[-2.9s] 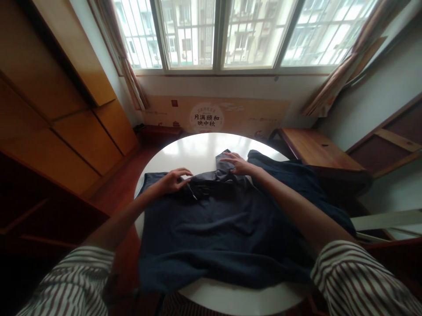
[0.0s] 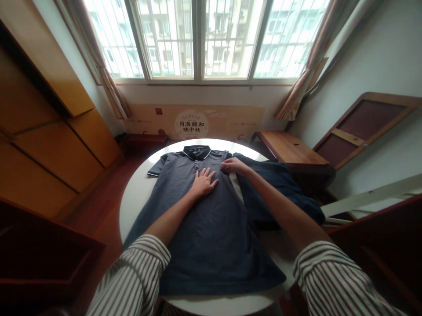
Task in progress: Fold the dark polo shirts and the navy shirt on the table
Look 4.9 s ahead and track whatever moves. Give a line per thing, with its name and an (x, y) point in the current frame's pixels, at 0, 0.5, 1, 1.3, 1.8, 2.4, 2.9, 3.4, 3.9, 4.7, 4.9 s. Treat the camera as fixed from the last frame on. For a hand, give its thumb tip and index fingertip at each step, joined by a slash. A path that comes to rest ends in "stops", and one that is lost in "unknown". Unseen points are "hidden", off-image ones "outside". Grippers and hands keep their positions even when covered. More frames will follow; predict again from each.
dark gray polo shirt with white trim: (200, 209) (200, 210) (200, 209) (199, 208) (199, 207) (194, 211) (195, 213) (198, 196) stops
left hand: (218, 180)/(215, 172) (218, 180)/(215, 171) (219, 180)/(215, 171) (219, 180)/(215, 171) (218, 180)/(215, 172) (182, 149)/(179, 146) (190, 152)/(186, 154) (191, 141)/(189, 138) (167, 254)/(177, 240) (146, 209)/(148, 212) (147, 171)/(147, 174)
right hand: (221, 165)/(223, 167) (218, 164)/(224, 156) unknown

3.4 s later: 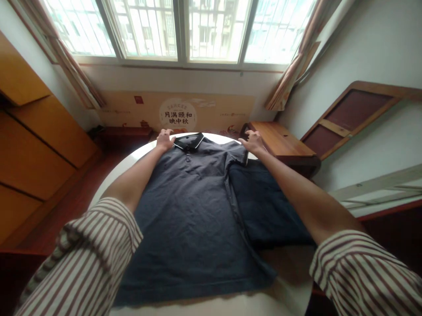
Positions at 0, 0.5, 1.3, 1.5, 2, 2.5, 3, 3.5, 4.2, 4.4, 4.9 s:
dark gray polo shirt with white trim: (188, 200) (186, 205) (186, 205) (186, 205) (187, 204) (187, 207) (186, 210) (186, 214) stops
left hand: (175, 138)/(173, 134) (146, 299)/(159, 275) (114, 239)/(119, 239) (120, 179)/(121, 183) (117, 158)/(117, 157) (141, 170)/(141, 164) (145, 179)/(144, 169) (122, 315)/(130, 293) outside/(89, 307) outside outside/(98, 314)
right hand: (240, 139)/(243, 134) (251, 289)/(237, 271) (242, 299)/(243, 297) outside/(166, 287) outside/(131, 297) outside/(150, 306) outside (275, 297)/(256, 282) (288, 293)/(273, 290) (284, 299)/(274, 301) (275, 285)/(262, 282)

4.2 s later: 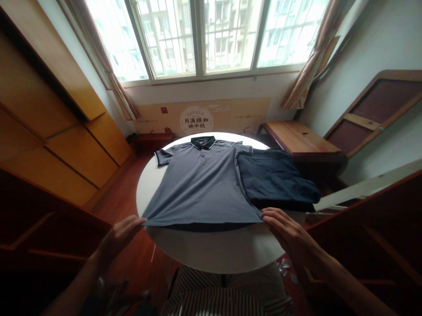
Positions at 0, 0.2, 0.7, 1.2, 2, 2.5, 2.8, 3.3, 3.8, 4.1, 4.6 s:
dark gray polo shirt with white trim: (203, 182) (203, 185) (203, 185) (204, 185) (202, 187) (201, 191) (201, 190) (198, 190) (197, 189) (200, 190) (206, 194)
left hand: (141, 227)/(149, 222) (142, 234)/(150, 232) (143, 237)/(152, 231) (148, 227)/(144, 218) (130, 231)/(127, 226) (135, 242)/(134, 238) (162, 225)/(162, 225) (235, 211)/(236, 209) (233, 216)/(223, 227) (252, 236)/(242, 240) (276, 268)/(265, 259)
right hand: (270, 225)/(260, 223) (269, 232)/(262, 235) (264, 226)/(256, 226) (271, 229)/(255, 206) (272, 242)/(252, 233) (266, 244)/(259, 234) (245, 222)/(248, 212) (238, 168)/(241, 170) (234, 143)/(240, 144) (242, 130)/(241, 129) (251, 142)/(249, 140)

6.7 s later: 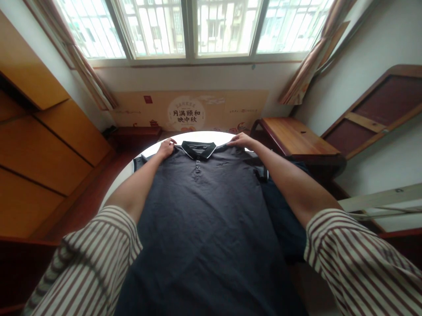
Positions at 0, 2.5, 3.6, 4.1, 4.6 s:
dark gray polo shirt with white trim: (199, 224) (201, 215) (199, 214) (201, 219) (202, 218)
left hand: (173, 145)/(176, 144) (163, 168)/(163, 168) (164, 168)/(162, 163) (163, 168)/(163, 168) (163, 168)/(163, 169)

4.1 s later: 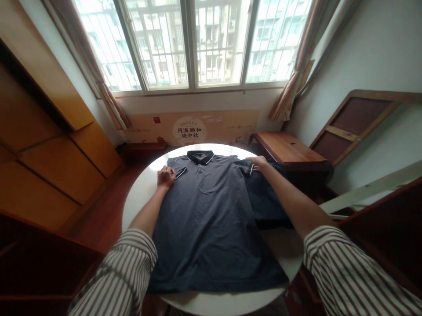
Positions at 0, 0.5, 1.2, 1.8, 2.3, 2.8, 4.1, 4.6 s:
dark gray polo shirt with white trim: (203, 214) (203, 213) (202, 219) (195, 216) (195, 214) (194, 202) (195, 203) (195, 207)
left hand: (173, 171)/(172, 171) (173, 171)/(172, 172) (169, 159)/(168, 160) (163, 156)/(161, 156) (162, 155)/(162, 156) (165, 202)/(168, 202) (134, 257)/(130, 271) (126, 268)/(116, 287)

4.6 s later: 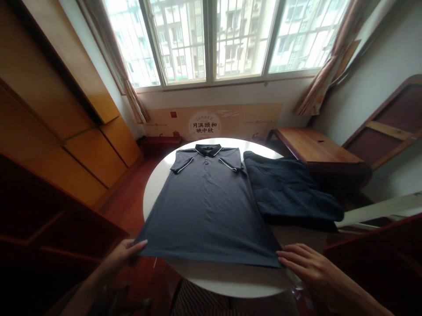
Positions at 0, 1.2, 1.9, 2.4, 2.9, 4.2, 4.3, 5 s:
dark gray polo shirt with white trim: (208, 197) (208, 204) (209, 201) (209, 215) (208, 214) (200, 187) stops
left hand: (147, 242)/(138, 256) (185, 147)/(181, 148) (144, 176)/(143, 174) (153, 195)/(154, 194) (168, 180)/(168, 180) (168, 191)/(168, 184) (165, 184)/(165, 179) (159, 166)/(157, 171)
right hand: (296, 268)/(276, 265) (230, 146)/(236, 146) (264, 174)/(260, 173) (257, 200)/(255, 201) (239, 175)/(240, 175) (241, 179)/(237, 172) (233, 177)/(231, 172) (202, 217)/(201, 215)

